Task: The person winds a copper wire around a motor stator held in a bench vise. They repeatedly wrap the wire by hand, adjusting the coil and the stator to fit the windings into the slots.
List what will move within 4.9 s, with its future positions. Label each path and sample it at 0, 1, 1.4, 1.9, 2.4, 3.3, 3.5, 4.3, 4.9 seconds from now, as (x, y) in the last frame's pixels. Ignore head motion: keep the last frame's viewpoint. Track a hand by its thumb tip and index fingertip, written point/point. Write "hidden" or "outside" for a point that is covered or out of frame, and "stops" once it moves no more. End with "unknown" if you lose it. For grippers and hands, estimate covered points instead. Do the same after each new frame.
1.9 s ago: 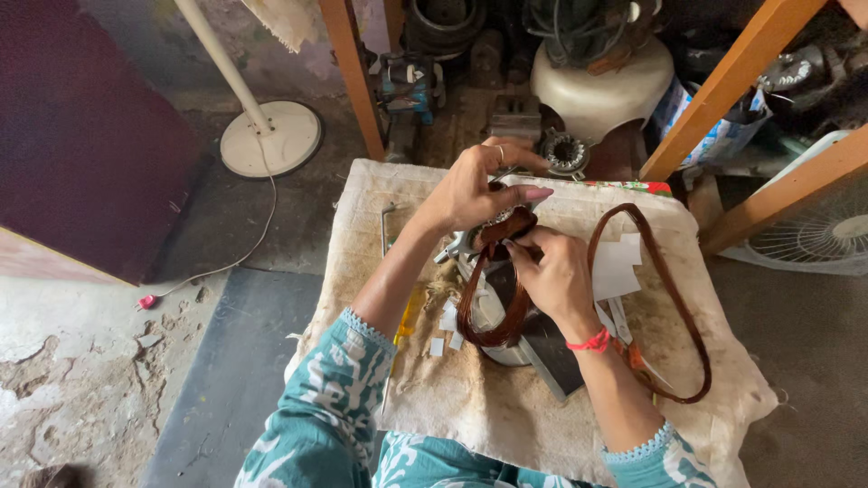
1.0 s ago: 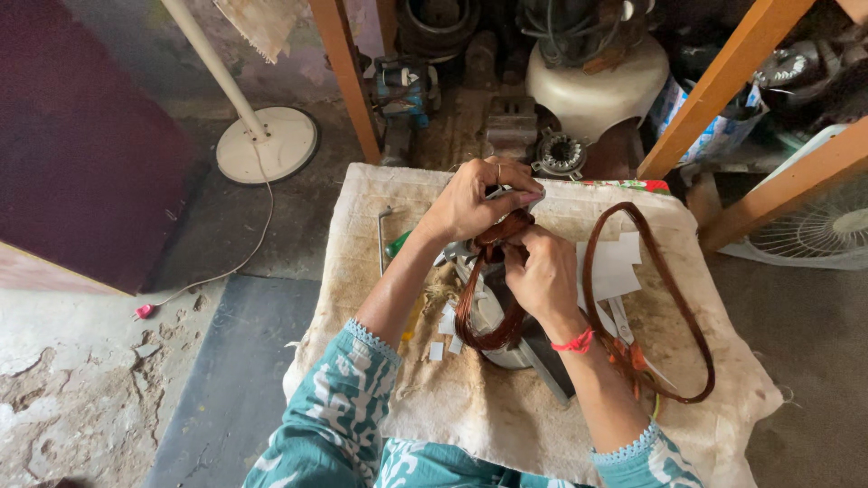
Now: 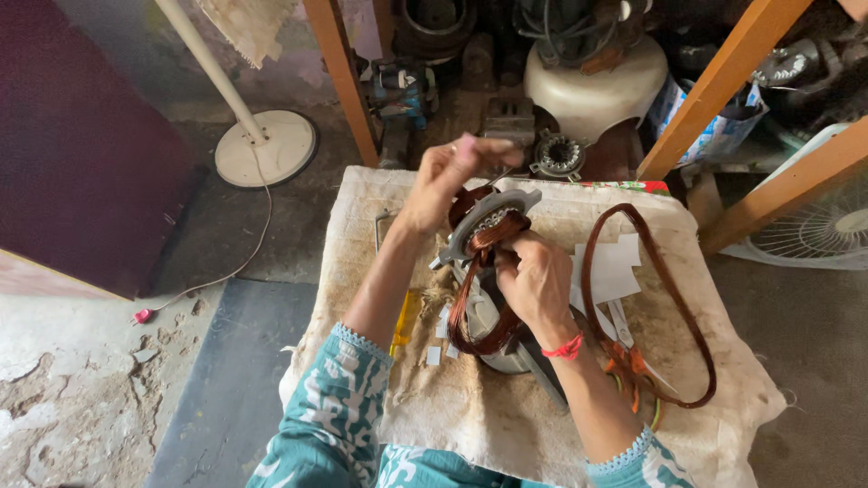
left hand: (469, 146)/(507, 150) (415, 172)/(480, 178) (432, 175)/(476, 177) (434, 170)/(481, 182) (431, 169)/(490, 186) (427, 165)/(487, 184) (426, 169)/(489, 185) (357, 229)/(387, 214) (489, 264)/(457, 199)
right hand: (503, 255)/(501, 247) (499, 246)/(497, 233) (498, 242)/(494, 230) (505, 241)/(503, 230) (514, 250)/(500, 243) (517, 251)/(503, 229) (510, 249)/(514, 250) (567, 265)/(565, 253) (508, 251)/(509, 253)

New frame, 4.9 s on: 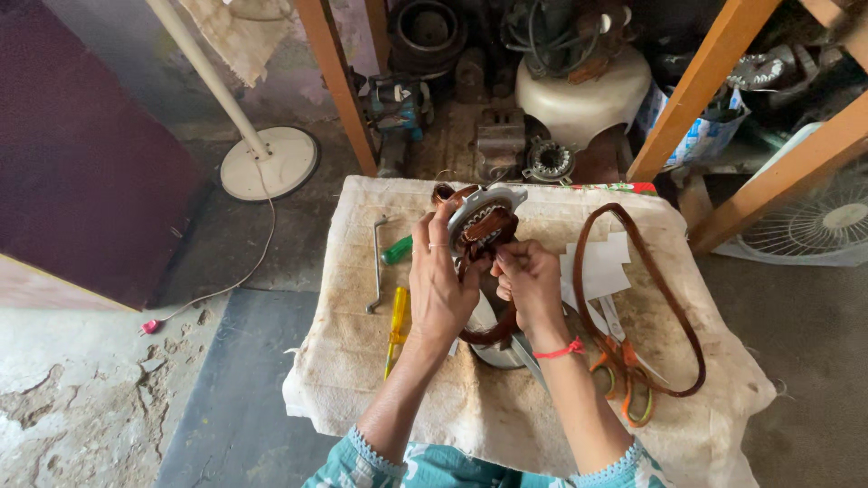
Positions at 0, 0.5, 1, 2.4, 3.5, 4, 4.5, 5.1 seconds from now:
copper wire coil: (488, 335) (494, 339) (496, 345) (505, 342) (498, 353) (496, 345) (495, 332) (499, 333)
left hand: (481, 260)/(448, 198) (469, 259)/(454, 198) (488, 266)/(444, 209) (449, 295)/(481, 307) (453, 317)/(478, 342) (451, 311)/(471, 328) (444, 305)/(470, 340) (469, 327)/(482, 340)
right hand: (500, 250)/(501, 251) (517, 264)/(520, 267) (509, 253)/(515, 247) (558, 277)/(533, 270) (607, 294)/(594, 257) (491, 369)/(491, 317) (495, 348)/(497, 338) (487, 263)/(469, 275)

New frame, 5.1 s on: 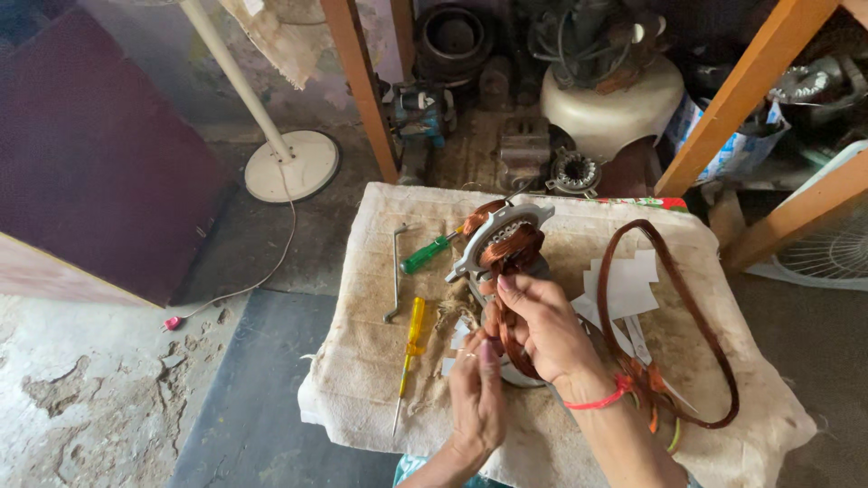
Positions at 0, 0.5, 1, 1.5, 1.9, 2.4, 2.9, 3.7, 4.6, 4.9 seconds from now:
copper wire coil: (515, 352) (503, 320) (517, 309) (543, 318) (549, 330) (506, 377) (511, 366) (509, 371) (511, 366) (512, 357)
left hand: (485, 347)/(499, 359) (506, 228)/(453, 179) (462, 200)/(481, 212) (531, 254)/(507, 191) (530, 253)/(508, 192) (480, 254)/(473, 215) (484, 255)/(478, 219) (418, 197)/(484, 193) (423, 215)/(475, 212) (427, 213)/(480, 212)
right hand: (504, 281)/(486, 292) (501, 275)/(482, 283) (502, 285)/(477, 295) (497, 284)/(484, 304) (490, 289)/(474, 311) (513, 265)/(521, 260) (502, 281)/(512, 261) (513, 265)/(510, 261) (508, 272)/(512, 262) (503, 273)/(512, 263)

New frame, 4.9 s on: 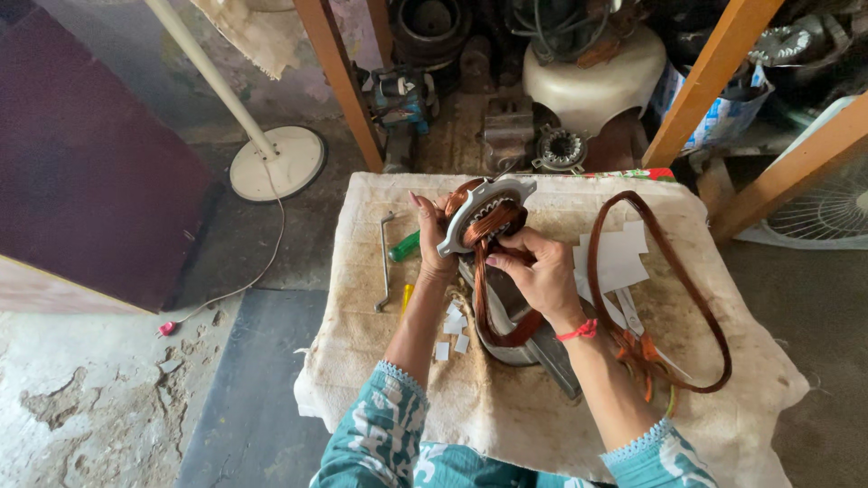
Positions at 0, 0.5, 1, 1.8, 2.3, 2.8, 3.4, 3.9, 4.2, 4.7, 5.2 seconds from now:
copper wire coil: (503, 339) (501, 348) (501, 343) (489, 350) (488, 351) (486, 351) (509, 322) (487, 345) stops
left hand: (413, 200)/(466, 196) (414, 196)/(466, 188) (427, 190)/(446, 204) (450, 233)/(467, 204) (459, 226)/(467, 205) (468, 248)/(469, 202) (476, 243)/(466, 205) (477, 259)/(468, 202) (471, 258)/(472, 203) (413, 221)/(460, 197) (449, 208)/(469, 200)
right hand: (490, 256)/(499, 245) (486, 260)/(499, 249) (488, 257)/(496, 241) (476, 261)/(483, 237) (486, 260)/(486, 237) (494, 282)/(488, 272) (478, 267)/(470, 274) (497, 269)/(496, 258) (484, 260)/(491, 245) (478, 259)/(482, 251) (488, 259)/(488, 251)

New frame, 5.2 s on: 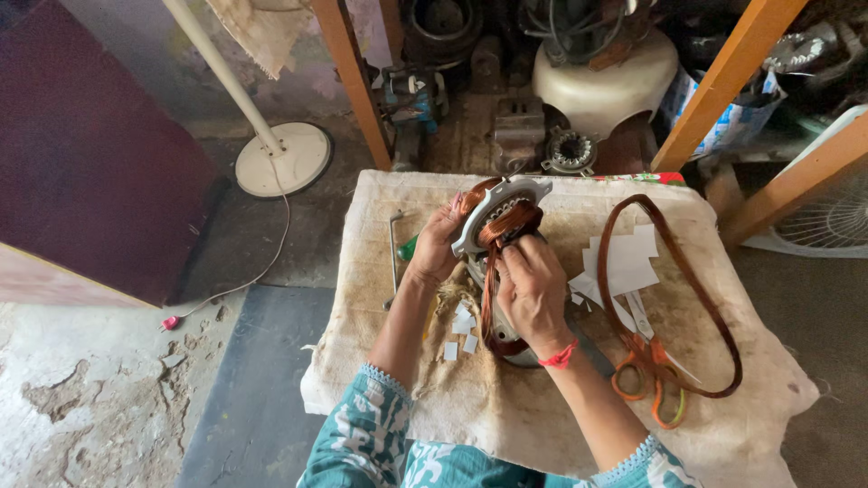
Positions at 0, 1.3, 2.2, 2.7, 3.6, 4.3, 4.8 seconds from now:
right hand: (501, 256)/(501, 248) (498, 246)/(495, 242) (530, 246)/(534, 235) (503, 270)/(517, 248) (506, 254)/(517, 244) (504, 250)/(504, 246) (502, 248)/(502, 245)

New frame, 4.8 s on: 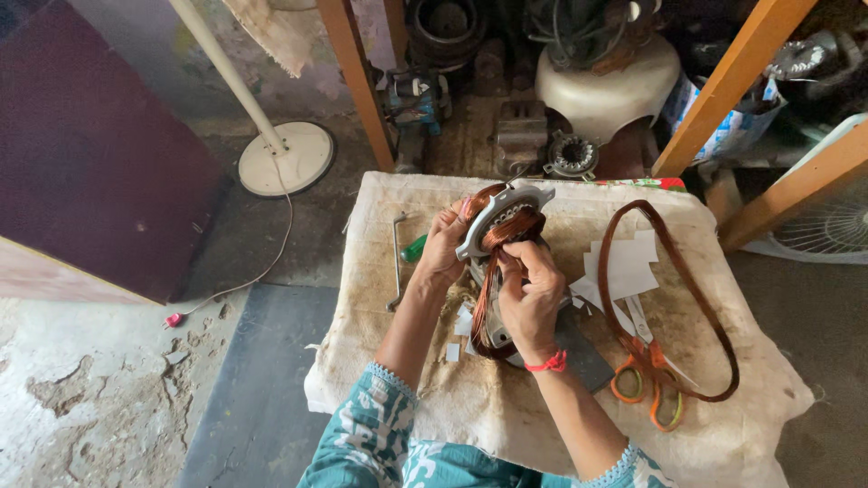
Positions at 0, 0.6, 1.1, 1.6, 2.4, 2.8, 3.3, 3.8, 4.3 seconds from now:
left hand: (471, 207)/(485, 204) (466, 202)/(486, 198) (458, 186)/(497, 189) (455, 184)/(505, 192) (456, 195)/(477, 206) (463, 195)/(476, 208) (447, 182)/(492, 190) (467, 191)/(477, 207) (428, 196)/(472, 213)
right hand: (506, 254)/(506, 250) (503, 261)/(496, 249) (510, 257)/(502, 254) (506, 253)/(499, 258) (504, 270)/(491, 251) (503, 267)/(484, 248) (520, 278)/(514, 244) (509, 260)/(507, 251) (507, 281)/(506, 251)

